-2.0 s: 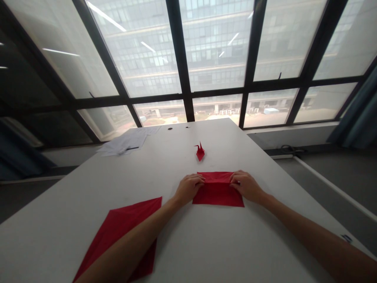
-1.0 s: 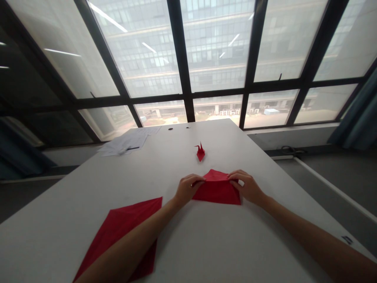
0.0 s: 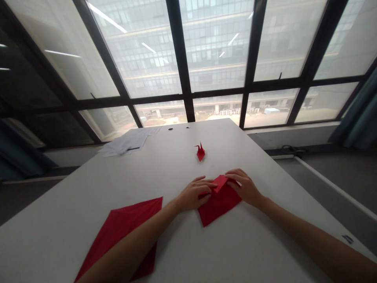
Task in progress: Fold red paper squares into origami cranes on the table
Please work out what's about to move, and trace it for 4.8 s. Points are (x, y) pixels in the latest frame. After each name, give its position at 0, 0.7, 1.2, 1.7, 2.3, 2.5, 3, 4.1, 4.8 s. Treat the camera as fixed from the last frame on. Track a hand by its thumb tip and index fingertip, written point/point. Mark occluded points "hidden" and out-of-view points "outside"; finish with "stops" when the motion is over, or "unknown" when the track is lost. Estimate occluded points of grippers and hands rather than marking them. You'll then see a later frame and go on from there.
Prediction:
red origami paper square: (219, 198) (219, 182) (218, 181) (215, 188) (215, 192) (215, 193) (219, 193) (216, 192) (216, 190)
left hand: (209, 196)/(215, 197) (206, 182)/(208, 183) (206, 181)/(206, 185) (207, 183)/(208, 186) (209, 185)/(210, 186) (210, 187)/(211, 187) (208, 189)/(216, 187) (209, 187)/(211, 184) (214, 186)/(215, 183)
right hand: (229, 181)/(224, 178) (224, 184)/(225, 171) (228, 176)/(229, 166) (220, 189)/(216, 176) (223, 186)/(218, 180) (222, 186)/(217, 186) (226, 182)/(222, 183) (216, 202)/(217, 187) (221, 183)/(221, 174)

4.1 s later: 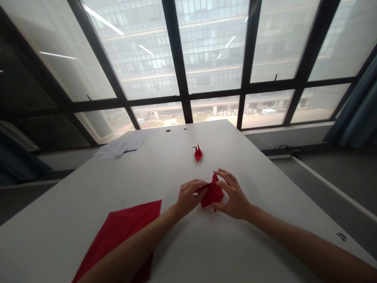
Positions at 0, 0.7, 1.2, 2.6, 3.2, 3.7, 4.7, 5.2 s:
red origami paper square: (213, 193) (212, 191) (213, 199) (209, 182) (210, 185) (208, 188) (219, 190) (219, 199)
left hand: (206, 189)/(207, 185) (211, 188)/(212, 185) (212, 188)/(213, 191) (208, 183)/(210, 182) (201, 177)/(203, 180) (199, 176)/(200, 182) (209, 188)/(215, 181) (215, 197)/(220, 192)
right hand: (212, 204)/(214, 188) (218, 185)/(217, 176) (217, 189)/(219, 192) (217, 191)/(218, 173) (217, 192)/(216, 183) (217, 189)/(218, 190) (226, 180)/(224, 181) (222, 189)/(218, 190)

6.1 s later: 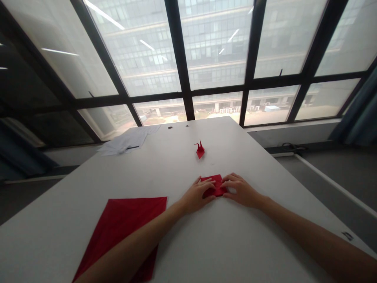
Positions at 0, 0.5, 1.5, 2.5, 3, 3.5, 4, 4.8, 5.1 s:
left hand: (215, 198)/(218, 189) (216, 199)/(218, 195) (219, 200)/(222, 184) (213, 195)/(218, 188) (213, 194)/(219, 188) (212, 194)/(216, 184) (210, 192)/(216, 184) (213, 194)/(217, 191) (213, 190)/(215, 192)
right hand: (223, 194)/(220, 190) (223, 189)/(224, 191) (222, 192)/(218, 187) (222, 196)/(217, 194) (221, 198)/(215, 191) (222, 184)/(215, 184) (220, 179)/(216, 179) stops

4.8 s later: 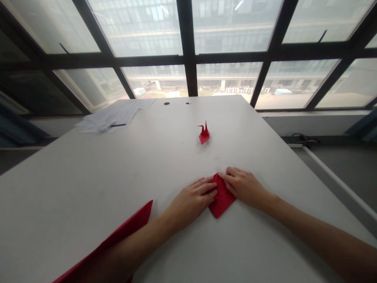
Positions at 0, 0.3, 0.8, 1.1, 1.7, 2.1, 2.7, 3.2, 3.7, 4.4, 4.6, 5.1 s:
left hand: (214, 201)/(220, 197) (215, 197)/(218, 198) (216, 200)/(215, 201) (215, 203)/(219, 199) (215, 213)/(219, 201) (214, 211)/(220, 200) (212, 209)/(219, 202) (212, 209)/(220, 201) (212, 209)/(220, 201) (212, 214)/(221, 200) (206, 214)/(218, 197) (210, 211)/(221, 191)
right hand: (225, 182)/(219, 177) (225, 182)/(220, 178) (225, 182)/(221, 178) (225, 182)/(220, 178) (226, 182)/(221, 179) (226, 182)/(220, 178) (226, 181)/(220, 177) (227, 181)/(217, 173) (232, 175)/(218, 171) (221, 189)/(216, 179) stops

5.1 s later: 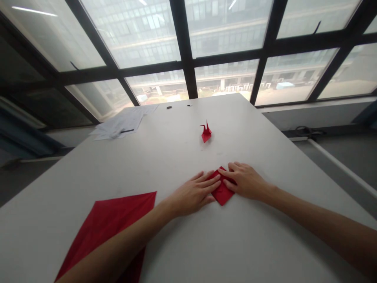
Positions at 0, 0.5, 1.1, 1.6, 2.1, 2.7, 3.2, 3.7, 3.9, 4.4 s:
left hand: (215, 201)/(224, 183) (207, 218)/(217, 197) (217, 197)/(226, 189) (218, 200)/(224, 190) (218, 199)/(224, 190) (216, 195)/(223, 190) stops
right hand: (226, 181)/(219, 173) (225, 181)/(219, 173) (223, 180)/(219, 175) (231, 181)/(230, 176) (230, 184)/(226, 184) (231, 190)/(223, 194) (228, 181)/(218, 175) (225, 181)/(216, 175) (224, 182)/(215, 175) (232, 184)/(220, 175)

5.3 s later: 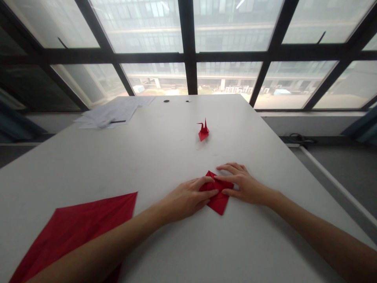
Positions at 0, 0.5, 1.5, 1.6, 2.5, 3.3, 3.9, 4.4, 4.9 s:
right hand: (224, 192)/(213, 179) (224, 192)/(213, 180) (221, 183)/(212, 179) (221, 183)/(211, 177) (218, 177)/(209, 171) (222, 190)/(211, 174) (222, 193)/(213, 188) (223, 193)/(213, 188) (226, 182)/(218, 166)

